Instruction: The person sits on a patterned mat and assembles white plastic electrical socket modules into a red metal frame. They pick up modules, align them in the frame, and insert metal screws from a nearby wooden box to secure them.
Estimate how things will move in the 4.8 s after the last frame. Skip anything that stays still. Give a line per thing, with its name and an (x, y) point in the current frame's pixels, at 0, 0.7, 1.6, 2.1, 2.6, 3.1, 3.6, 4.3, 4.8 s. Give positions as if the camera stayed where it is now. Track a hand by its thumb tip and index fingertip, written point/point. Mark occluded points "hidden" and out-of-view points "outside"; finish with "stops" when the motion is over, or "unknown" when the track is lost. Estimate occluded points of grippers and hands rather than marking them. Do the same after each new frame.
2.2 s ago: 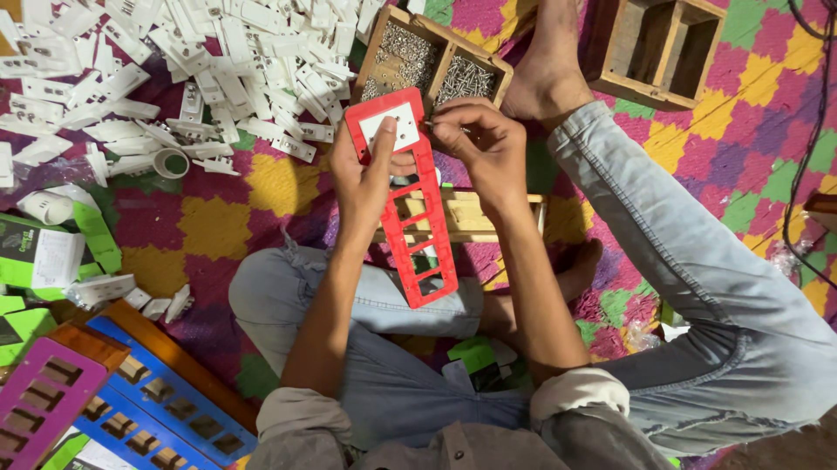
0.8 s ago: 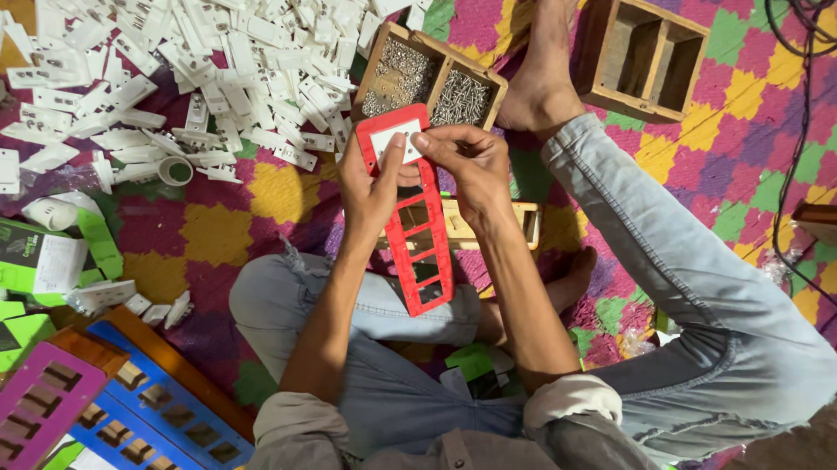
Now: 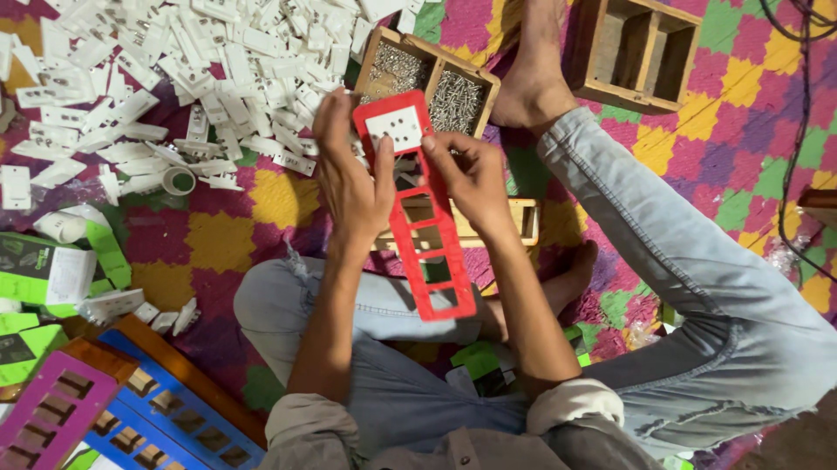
red frame with rectangular cutouts: (417, 209) (529, 235) (230, 67) (259, 58) (290, 75) (312, 78) stops
white five-hole socket module: (394, 128) (438, 175) (332, 152) (348, 151) (351, 148) (364, 151) stops
left hand: (380, 137)/(355, 100) (447, 211)/(444, 152) (240, 151)/(328, 106) (263, 139)/(351, 110) (279, 131)/(326, 99) (292, 129)/(330, 98) (296, 125)/(344, 98) (295, 127)/(349, 101) (291, 124)/(354, 103)
right hand: (430, 144)/(419, 153) (460, 156)/(456, 164) (379, 86)/(373, 82) (374, 92)/(373, 85) (409, 134)/(409, 131) (395, 150)/(392, 137) (391, 151)/(388, 137) (392, 164)/(393, 143) (388, 170)/(391, 150)

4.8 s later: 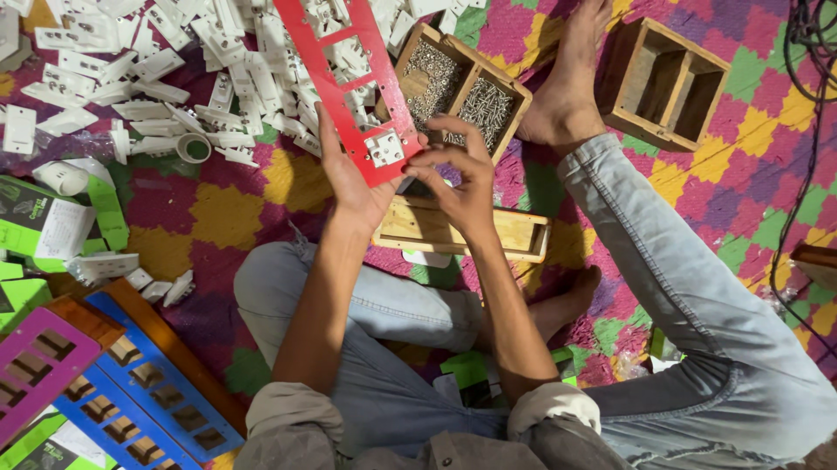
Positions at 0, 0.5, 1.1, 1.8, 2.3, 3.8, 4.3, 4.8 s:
red frame with rectangular cutouts: (349, 65) (350, 67) (351, 68) (352, 68) (396, 48) (327, 124) (324, 124) (200, 134)
white five-hole socket module: (385, 149) (385, 149) (386, 148) (386, 149) (418, 133) (460, 121) (452, 103) (298, 57)
left hand: (317, 108)/(382, 97) (316, 106)/(373, 88) (319, 111)/(373, 92) (319, 107)/(385, 94) (408, 135)/(385, 125) (387, 124)/(391, 85) (387, 111)/(387, 73) (231, 100)/(210, 70)
right hand: (407, 169)/(414, 149) (408, 169)/(415, 145) (408, 166)/(425, 156) (407, 169)/(421, 153) (427, 165)/(439, 119) (526, 119)/(488, 119) (507, 121)/(480, 124) (490, 134)/(481, 130)

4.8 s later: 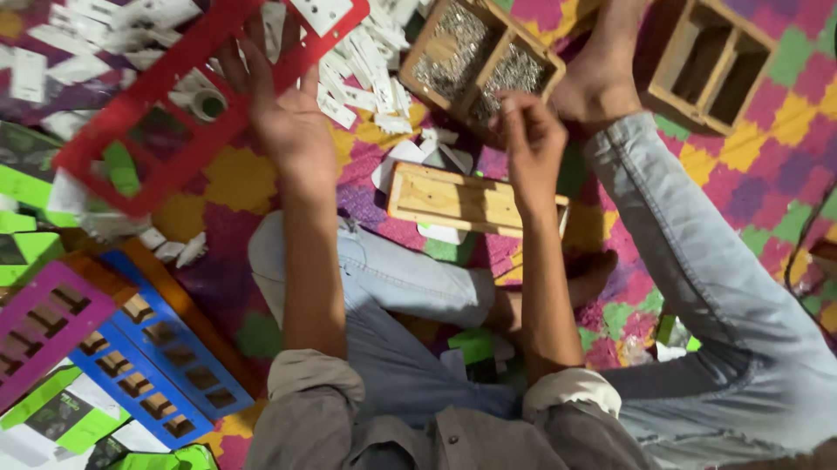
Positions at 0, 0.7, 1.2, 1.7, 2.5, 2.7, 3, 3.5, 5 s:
red frame with rectangular cutouts: (216, 89) (145, 114) (193, 82) (291, 76) (339, 94) (339, 93) (340, 91) (332, 93) (353, 104)
white five-hole socket module: (322, 9) (261, 25) (325, 2) (440, 50) (483, 81) (482, 86) (481, 87) (475, 98) (492, 125)
narrow white switch module: hidden hidden (421, 37) (484, 113) (451, 91) (450, 90) (449, 90) (440, 94) (467, 108)
left hand: (250, 53)/(227, 19) (197, 62)/(164, 37) (245, 39)/(225, 11) (363, 67)/(364, 37) (435, 108)/(408, 53) (444, 112)/(417, 68) (448, 115)/(421, 68) (441, 115)/(414, 76) (464, 133)/(441, 94)
right hand: (518, 106)/(508, 101) (436, 56)/(439, 33) (406, 47)/(411, 25) (470, 135)/(500, 86) (460, 106)/(467, 113) (462, 110)/(464, 117) (464, 111)/(463, 123) (539, 100)/(537, 110) (502, 101)/(505, 98)

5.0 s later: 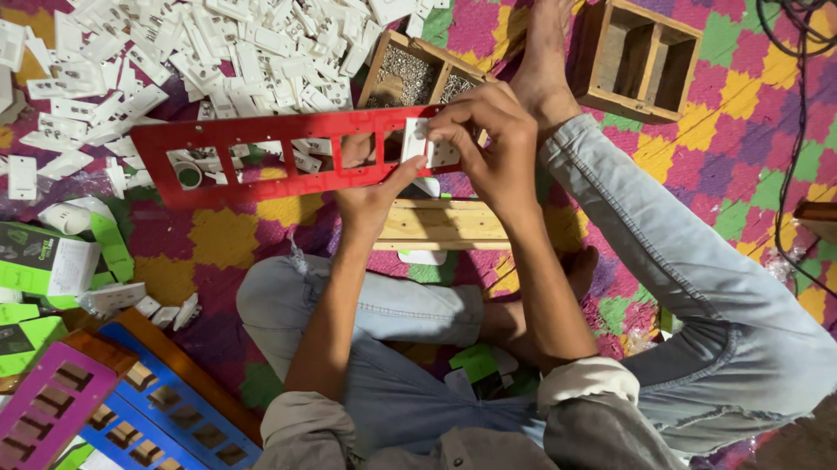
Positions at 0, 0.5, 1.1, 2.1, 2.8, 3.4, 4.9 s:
red frame with rectangular cutouts: (311, 154) (314, 157) (315, 156) (293, 131) (296, 133) (299, 117) (221, 106)
white five-hole socket module: (443, 150) (443, 151) (436, 149) (422, 155) (418, 160) (416, 158) (375, 140)
narrow white switch module: (415, 140) (419, 142) (413, 144) (399, 139) (397, 144) (400, 141) (350, 131)
left hand: (419, 161)/(391, 130) (424, 163)/(401, 131) (419, 161)/(396, 131) (404, 150)/(385, 124) (406, 153)/(384, 127) (406, 149)/(385, 120) (352, 129)/(323, 102)
right hand: (441, 128)/(442, 126) (426, 130)/(433, 118) (419, 128)/(423, 120) (420, 131)/(419, 124) (414, 144)/(413, 134) (418, 138)/(420, 126) (472, 129)/(469, 116)

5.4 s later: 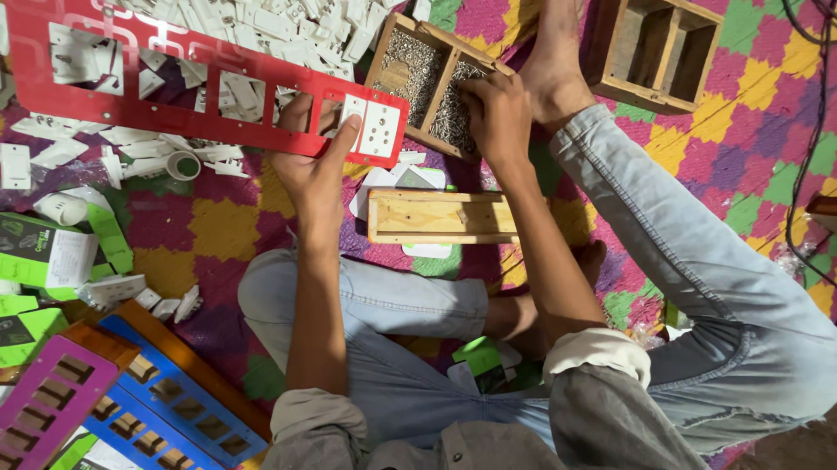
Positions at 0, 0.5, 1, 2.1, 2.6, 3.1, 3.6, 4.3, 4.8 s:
red frame with rectangular cutouts: (222, 91) (213, 94) (216, 95) (224, 95) (224, 95) (225, 96) (224, 97) (257, 85) (266, 91)
white five-hole socket module: (379, 129) (375, 128) (377, 130) (380, 133) (380, 133) (381, 134) (382, 134) (405, 141) (407, 144)
narrow white switch module: (352, 119) (345, 118) (347, 120) (351, 123) (352, 123) (352, 123) (354, 123) (377, 128) (386, 129)
left hand: (354, 120)/(326, 93) (348, 121)/(322, 99) (348, 122)/(321, 102) (354, 124)/(327, 105) (355, 126)/(328, 102) (354, 127)/(329, 103) (354, 126)/(323, 98) (378, 131)/(354, 100) (392, 136)/(369, 108)
right hand: (469, 97)/(463, 85) (484, 102)/(476, 79) (493, 123)/(479, 93) (471, 133)/(463, 108) (474, 78)/(493, 57) (477, 65)/(485, 45) (480, 79)/(469, 62) (452, 88)/(456, 83) (409, 118)/(413, 115)

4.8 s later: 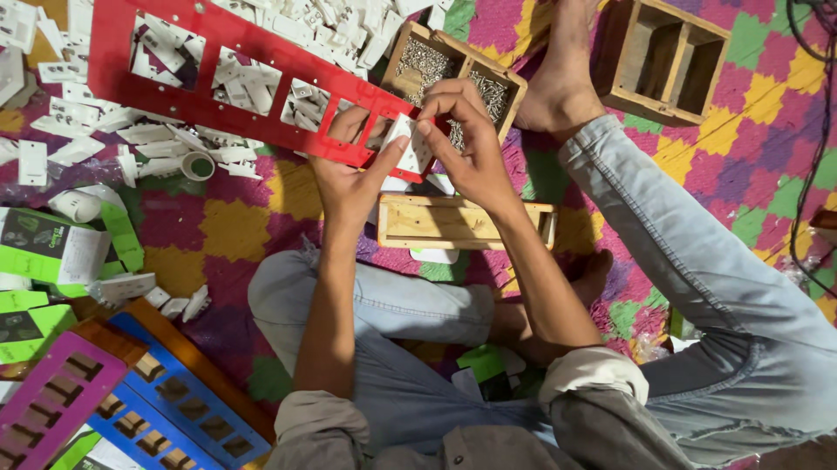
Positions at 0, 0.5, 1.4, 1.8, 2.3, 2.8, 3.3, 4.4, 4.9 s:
red frame with rectangular cutouts: (281, 97) (280, 98) (285, 100) (290, 98) (294, 87) (301, 84) (312, 69) (328, 70) (340, 48)
right hand: (420, 126)/(424, 123) (417, 128)/(418, 124) (414, 132)/(412, 129) (416, 130)/(413, 126) (414, 132)/(410, 127) (411, 129)/(409, 128) (413, 128)/(410, 122) (407, 125)/(403, 109) (414, 129)/(410, 113)

